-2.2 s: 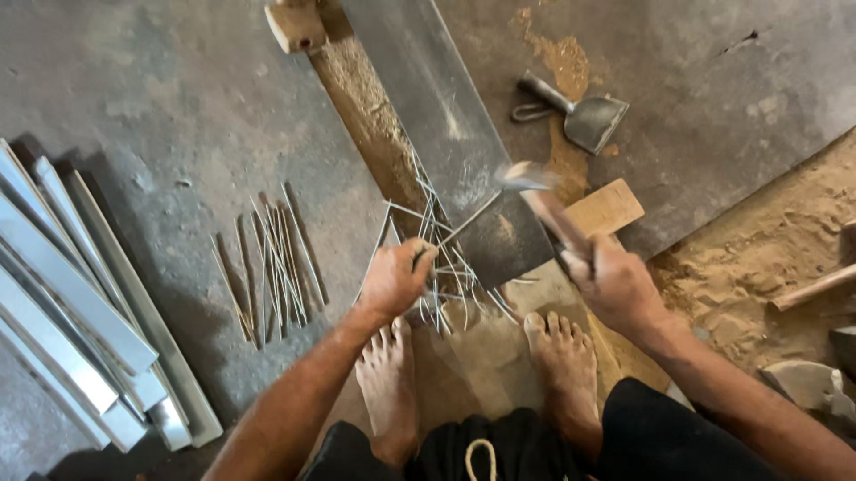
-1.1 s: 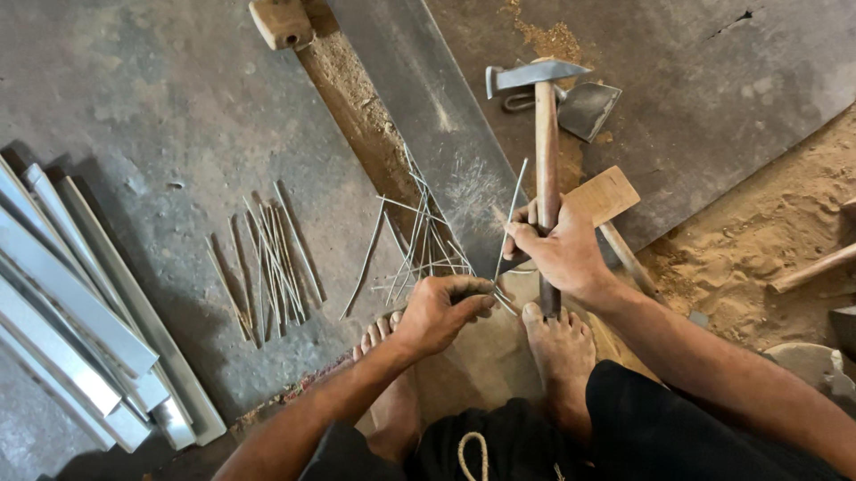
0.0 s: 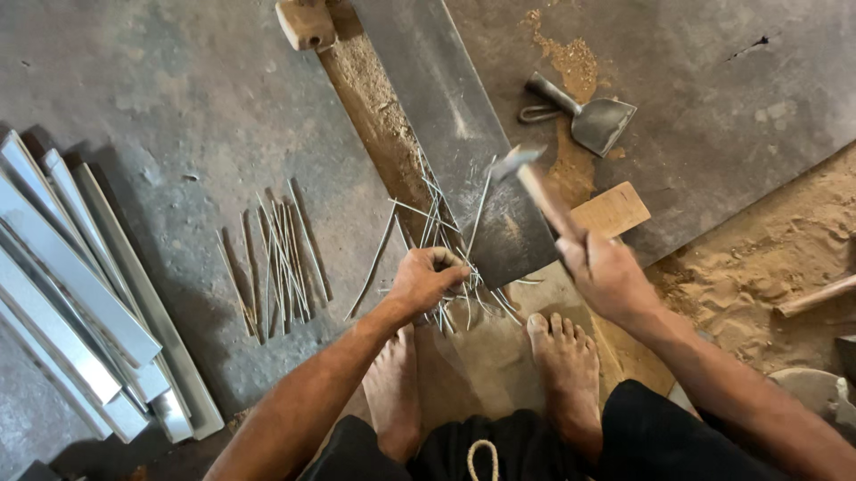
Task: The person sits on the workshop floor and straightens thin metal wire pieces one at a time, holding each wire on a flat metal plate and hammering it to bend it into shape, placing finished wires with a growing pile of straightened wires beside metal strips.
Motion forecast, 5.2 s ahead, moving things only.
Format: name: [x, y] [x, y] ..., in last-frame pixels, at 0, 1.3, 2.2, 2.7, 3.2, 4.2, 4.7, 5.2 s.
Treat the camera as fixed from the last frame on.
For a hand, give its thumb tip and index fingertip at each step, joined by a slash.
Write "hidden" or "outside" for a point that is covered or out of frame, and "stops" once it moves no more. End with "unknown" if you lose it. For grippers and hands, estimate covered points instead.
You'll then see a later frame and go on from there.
metal hammer with wooden handle: [546, 200] [549, 232] [553, 229] [542, 249] [560, 205] [554, 209] [592, 180] [541, 223]
thin metal wire: [479, 214] [304, 229] hidden hidden hidden hidden hidden hidden
thin metal wire: [376, 262] [376, 262] [366, 200] [497, 187] [473, 218] [461, 233] [464, 231] [469, 219]
left hand: [464, 270]/[462, 276] [337, 269]/[338, 271] [372, 263]/[372, 250] [459, 241]/[455, 238] [441, 259]/[434, 264] [427, 288]/[430, 293] [426, 291]/[431, 294] [434, 279]/[439, 280]
right hand: [569, 248]/[582, 255] [565, 277]/[579, 273] [569, 274]/[581, 273] [569, 285]/[581, 280] [583, 260]/[594, 259] [578, 257]/[591, 264] [592, 236]/[597, 229] [565, 265]/[586, 259]

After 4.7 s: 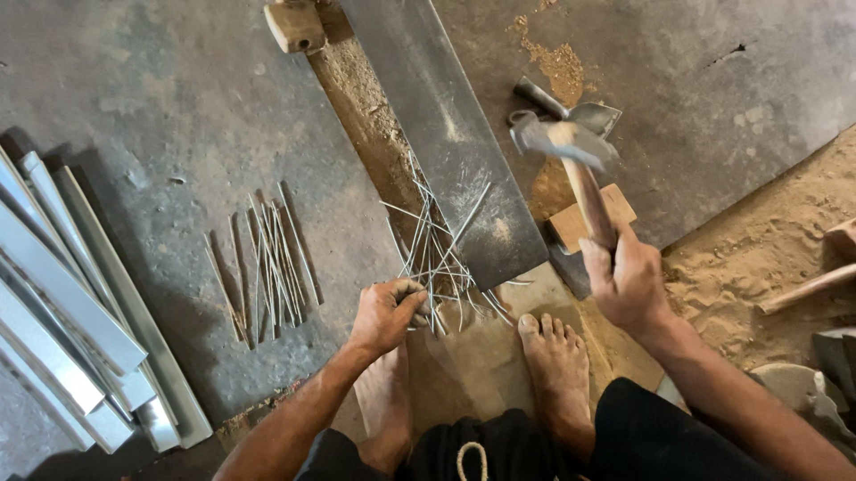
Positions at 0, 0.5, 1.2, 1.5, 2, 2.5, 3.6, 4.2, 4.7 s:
metal hammer with wooden handle: [583, 184] [534, 227] [515, 212] [550, 169] [553, 179] [565, 189] [534, 190] [544, 235] [548, 233]
thin metal wire: [459, 235] [463, 223] [501, 296] [509, 228] [471, 222] [469, 221] [467, 217] [297, 248] [297, 239]
left hand: [422, 295]/[426, 298] [429, 282]/[434, 284] [471, 273]/[497, 253] [502, 317]/[505, 299] [455, 288]/[456, 292] [457, 287]/[456, 291] [453, 286]/[454, 289] [376, 279]/[365, 274] [362, 331]/[336, 344]
right hand: [584, 238]/[589, 232] [558, 267]/[578, 261] [503, 286]/[510, 280] [505, 247]/[511, 250] [570, 236]/[574, 240] [563, 234]/[571, 238] [556, 224]/[567, 217] [557, 279]/[571, 277] [565, 274]/[577, 277]

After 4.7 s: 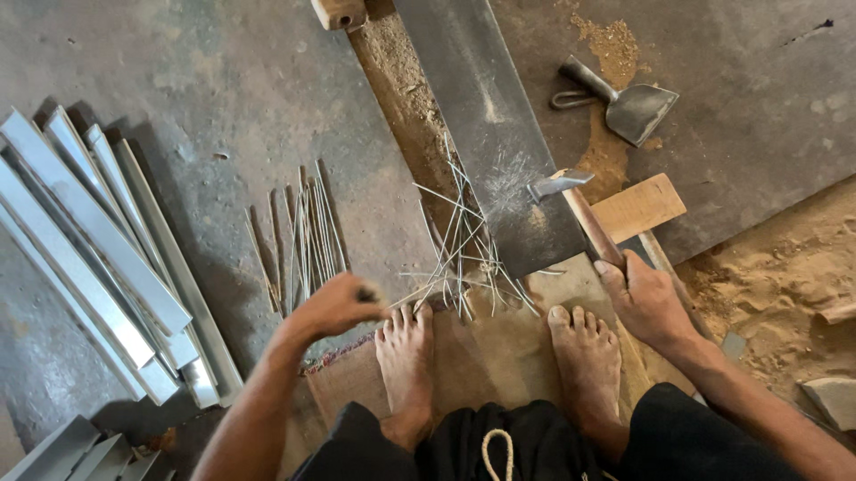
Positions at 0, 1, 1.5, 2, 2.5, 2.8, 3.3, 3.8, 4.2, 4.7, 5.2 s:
metal hammer with wooden handle: [588, 223] [639, 196] [624, 222] [573, 230] [595, 234] [605, 207] [589, 190] [570, 226] [560, 230] [586, 215] [565, 229]
thin metal wire: hidden [490, 226] [492, 227] [483, 230] [497, 216] [501, 208] [497, 208] [506, 203] [514, 192] [502, 209] [502, 208]
left hand: [390, 311]/[364, 322] [446, 254]/[440, 257] [453, 261]/[446, 259] [462, 255]/[453, 254] [471, 249]/[465, 247] [466, 254]/[463, 252] [465, 257]/[461, 256] [477, 241]/[475, 240] [485, 236]/[481, 235] [474, 245]/[469, 248] [475, 250]/[470, 251]
right hand: [603, 266]/[616, 270] [652, 265]/[655, 270] [628, 268]/[633, 260] [603, 280]/[626, 279] [605, 268]/[625, 266] [614, 247]/[627, 241] [607, 238]/[627, 239] [597, 263]/[613, 259] [594, 275]/[611, 268] [609, 252]/[623, 252] [594, 272]/[612, 268]

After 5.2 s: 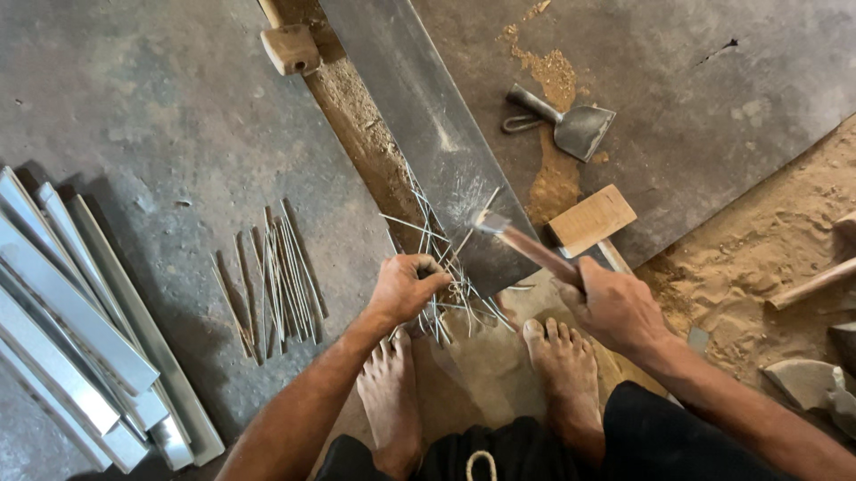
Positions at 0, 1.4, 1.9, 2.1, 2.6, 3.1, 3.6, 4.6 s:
metal hammer with wooden handle: [530, 249] [551, 248] [549, 249] [549, 248] [552, 249] [548, 247] [518, 235] [547, 230]
thin metal wire: [468, 234] [466, 211] [486, 209] [479, 178] [445, 221] [455, 226] [454, 227] [434, 210]
left hand: [446, 276]/[442, 278] [440, 219]/[429, 219] [491, 214]/[480, 219] [507, 194]/[492, 200] [463, 269]/[460, 263] [461, 271]/[455, 281] [460, 270]/[454, 279] [438, 257]/[436, 263]
right hand: [561, 287]/[578, 281] [581, 291]/[591, 283] [576, 294]/[588, 283] [574, 293]/[585, 282] [572, 292]/[586, 287] [567, 286]/[581, 288] [547, 262]/[558, 263] [569, 260]/[568, 283]

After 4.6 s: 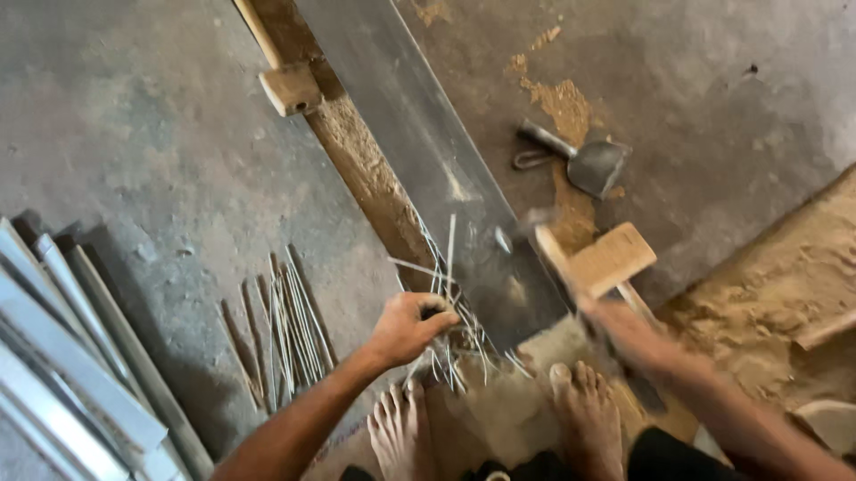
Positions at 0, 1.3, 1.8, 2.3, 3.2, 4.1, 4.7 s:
metal hammer with wooden handle: [567, 274] [561, 263] [561, 263] [561, 263] [561, 263] [535, 298] [512, 263]
thin metal wire: [449, 265] hidden [470, 46] outside hidden [474, 240] [473, 245]
right hand: [591, 307]/[590, 329] outside unknown

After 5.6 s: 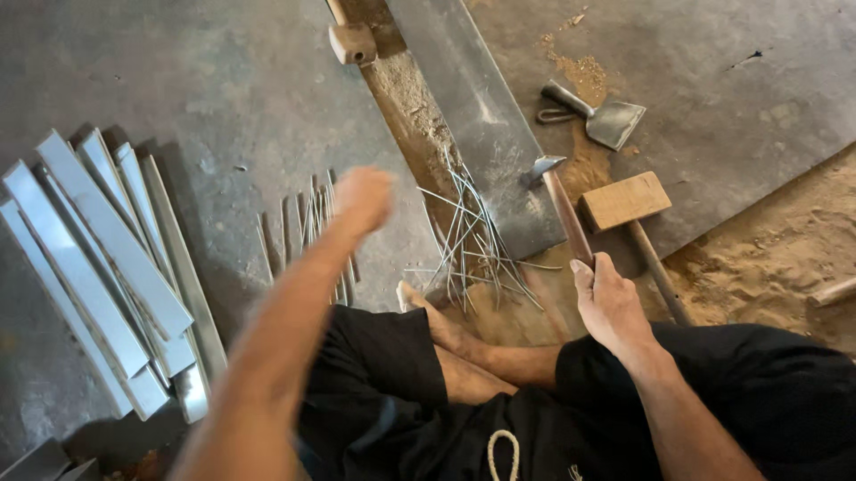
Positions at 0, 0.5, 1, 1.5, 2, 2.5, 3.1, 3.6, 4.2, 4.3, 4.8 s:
metal hammer with wooden handle: [566, 214] [564, 216] [584, 188] [585, 172] [572, 179] [607, 173] [555, 189] [571, 182] [546, 203] [547, 197] [568, 174]
thin metal wire: [436, 204] [406, 213] [316, 244] stops
thin metal wire: hidden hidden [482, 198] [486, 198] [491, 195] [483, 193] [484, 194] [491, 187] [486, 193] [488, 190] [495, 184]
left hand: [378, 198]/[378, 199] [382, 216]/[374, 215] [458, 226]/[454, 225] [452, 223]/[454, 226] [457, 227]/[458, 230] [451, 222]/[451, 225] [454, 216]/[450, 222] [466, 212]/[463, 213] [474, 207]/[472, 206] [472, 208]/[470, 207] [469, 213]/[468, 212]
right hand: [578, 266]/[590, 271] [572, 267]/[585, 272] [592, 248]/[605, 248] [594, 228]/[612, 231] [589, 241]/[612, 240] [605, 244]/[622, 239] [581, 240]/[604, 241] [586, 235]/[608, 236] [569, 251]/[592, 249] [572, 248]/[595, 245] [591, 227]/[612, 230]

